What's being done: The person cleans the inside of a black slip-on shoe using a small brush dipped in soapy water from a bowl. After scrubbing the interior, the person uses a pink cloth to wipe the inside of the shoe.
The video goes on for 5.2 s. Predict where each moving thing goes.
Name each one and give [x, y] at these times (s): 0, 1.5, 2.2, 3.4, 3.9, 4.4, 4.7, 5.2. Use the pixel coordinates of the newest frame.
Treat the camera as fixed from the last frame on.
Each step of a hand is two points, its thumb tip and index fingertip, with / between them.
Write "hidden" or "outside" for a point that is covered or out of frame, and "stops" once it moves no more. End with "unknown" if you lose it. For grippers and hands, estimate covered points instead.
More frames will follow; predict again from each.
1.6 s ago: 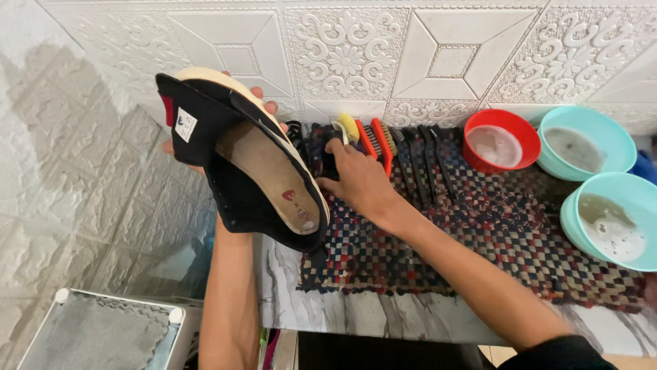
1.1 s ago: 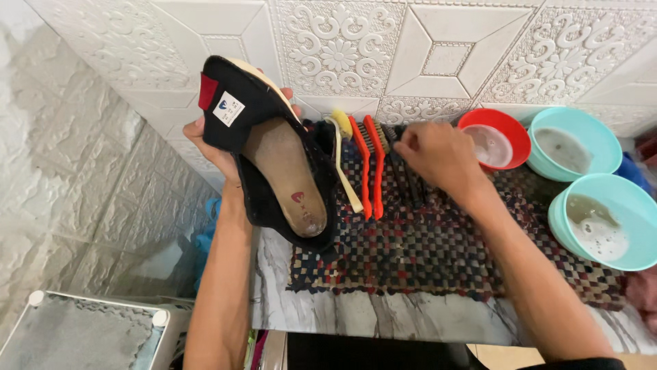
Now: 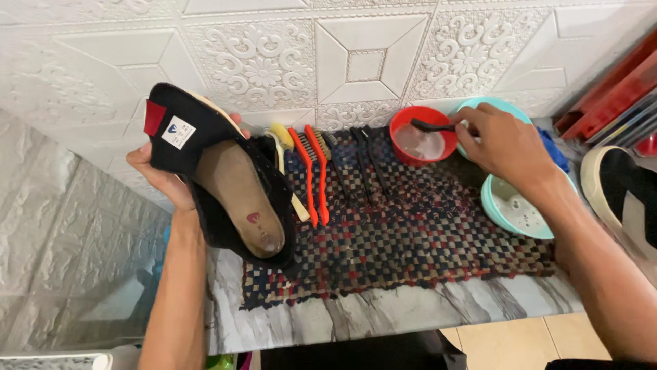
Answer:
small black brush: [450, 128] [308, 203] [265, 176] [263, 195] [261, 172] [251, 159] [256, 162] [267, 161]
left hand: [152, 151]/[215, 123] [161, 148]/[178, 126] [162, 148]/[189, 116] [162, 147]/[190, 115] [164, 150]/[187, 120] [165, 150]/[191, 119] stops
right hand: [462, 132]/[456, 128] [329, 209]/[297, 217] [258, 199]/[261, 202] [256, 212]/[253, 217] [250, 207]/[257, 201] [232, 183]/[243, 186] [243, 193]/[248, 191] [254, 187]/[261, 193]

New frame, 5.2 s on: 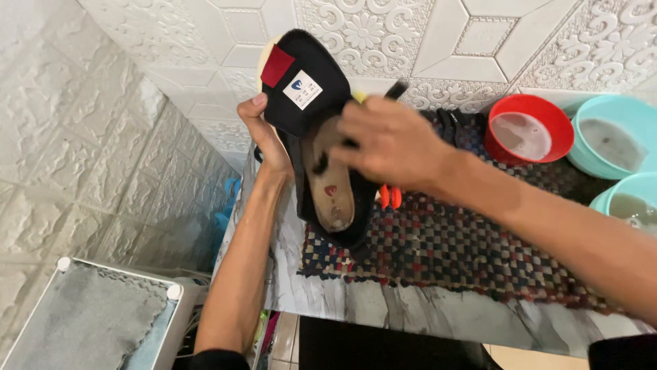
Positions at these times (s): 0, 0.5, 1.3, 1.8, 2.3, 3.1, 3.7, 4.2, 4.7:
small black brush: [359, 128] [352, 172] [367, 171] [601, 95] [631, 136] [654, 213] [360, 199] [365, 206] [359, 171]
left hand: [259, 100]/[287, 68] [256, 103]/[286, 73] [259, 95]/[287, 66] [260, 101]/[289, 66] [267, 99]/[301, 69] [263, 101]/[286, 66] [257, 91]/[283, 67] [263, 91]/[291, 67] [257, 87]/[283, 62]
right hand: [342, 154]/[346, 161] [333, 192]/[338, 200] [340, 196]/[345, 195] [584, 112]/[585, 97] [620, 150]/[605, 129] outside [366, 225]/[354, 207] [375, 222]/[365, 215] [376, 195]/[358, 175]

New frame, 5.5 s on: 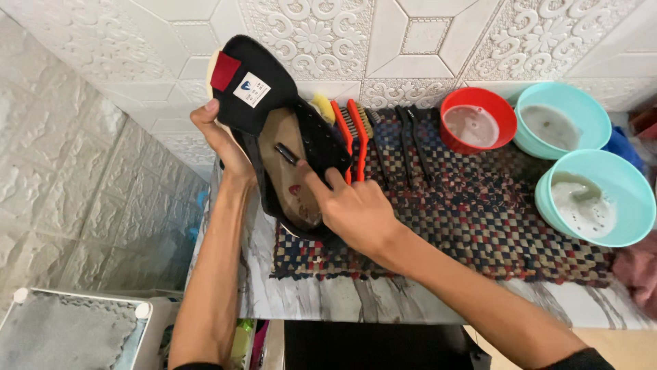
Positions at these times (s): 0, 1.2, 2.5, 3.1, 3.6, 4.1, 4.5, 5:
small black brush: [306, 170] [303, 142] [622, 151] [623, 189] [299, 146] [315, 182] [302, 148] [296, 148]
left hand: [211, 102]/[238, 71] [212, 105]/[240, 76] [214, 108]/[224, 101] [212, 108]/[224, 72] [209, 102]/[231, 77] stops
right hand: [329, 200]/[305, 178] [317, 165]/[306, 151] [619, 159]/[630, 156] [637, 212]/[634, 199] [308, 170]/[307, 162] [333, 213]/[315, 189] [319, 181]/[299, 152] [313, 181]/[296, 160]

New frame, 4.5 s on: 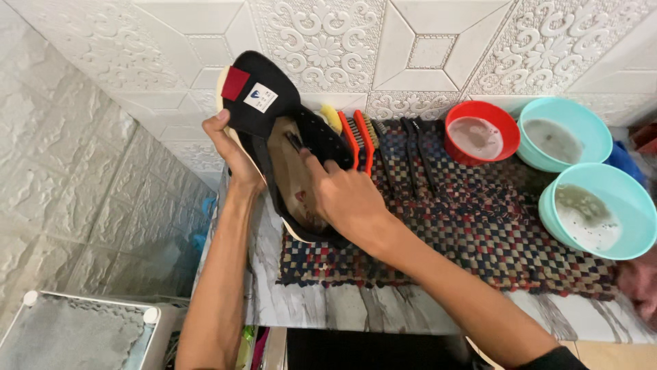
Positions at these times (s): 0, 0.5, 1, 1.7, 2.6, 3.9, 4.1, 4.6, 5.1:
small black brush: [308, 157] [303, 158] [300, 170] [316, 198] [308, 152] [486, 123] [502, 133] [656, 161] [643, 203]
left hand: [219, 113]/[242, 90] [217, 113]/[243, 88] [218, 114]/[245, 88] [219, 114]/[242, 92] [229, 116]/[251, 99] [221, 119]/[238, 97] [224, 120]/[239, 103] [222, 120]/[244, 89] [221, 121]/[224, 103]
right hand: [324, 190]/[305, 161] [319, 190]/[303, 169] [319, 207]/[297, 178] [336, 228]/[319, 205] [330, 181]/[314, 156] [483, 135]/[474, 121] [499, 149]/[476, 129] [652, 176]/[649, 158] [649, 222]/[647, 200]

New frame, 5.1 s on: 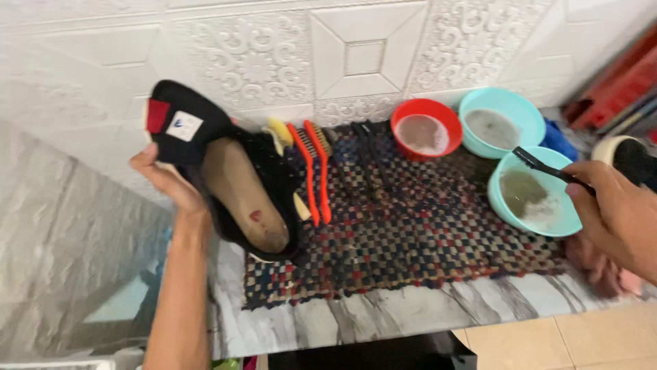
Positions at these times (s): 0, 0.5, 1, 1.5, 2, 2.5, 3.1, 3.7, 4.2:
small black brush: [567, 178] [235, 157] [227, 180] [220, 195] [219, 202] [232, 153] [225, 148] [407, 116] [485, 125]
left hand: [150, 153]/[151, 134] [145, 148]/[168, 118] [148, 153]/[169, 122] [143, 153]/[167, 125] [141, 155]/[163, 125] [150, 149]/[176, 123] [148, 148]/[166, 122] [146, 154]/[166, 124] [145, 156]/[156, 123]
right hand: [574, 195]/[570, 174] [258, 212]/[236, 163] [252, 218]/[227, 179] [246, 226]/[224, 197] [246, 231]/[223, 213] [261, 201]/[239, 160] [249, 189]/[226, 153] [420, 127]/[413, 108] [484, 135]/[482, 122]

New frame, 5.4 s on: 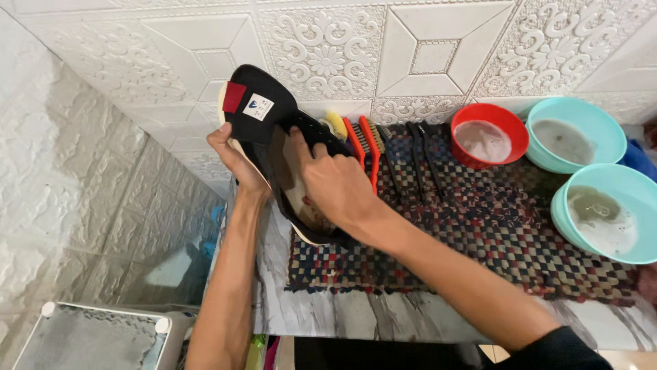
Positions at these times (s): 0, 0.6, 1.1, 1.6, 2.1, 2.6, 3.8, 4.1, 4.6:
small black brush: [296, 134] [314, 164] hidden hidden hidden [288, 182] [598, 144] [646, 223] [478, 224]
left hand: [226, 127]/[246, 106] [230, 124]/[251, 107] [228, 127]/[248, 103] [234, 120]/[249, 100] [232, 130]/[253, 105] [225, 130]/[246, 107] [223, 136]/[243, 105] [228, 141]/[266, 103] [217, 135]/[234, 112]
right hand: [316, 175]/[298, 140] [337, 212]/[318, 173] [294, 174]/[279, 148] [321, 172]/[293, 134] [310, 165]/[289, 137] [321, 213]/[285, 181] [592, 157]/[590, 137] [654, 243]/outside [508, 250]/[481, 227]

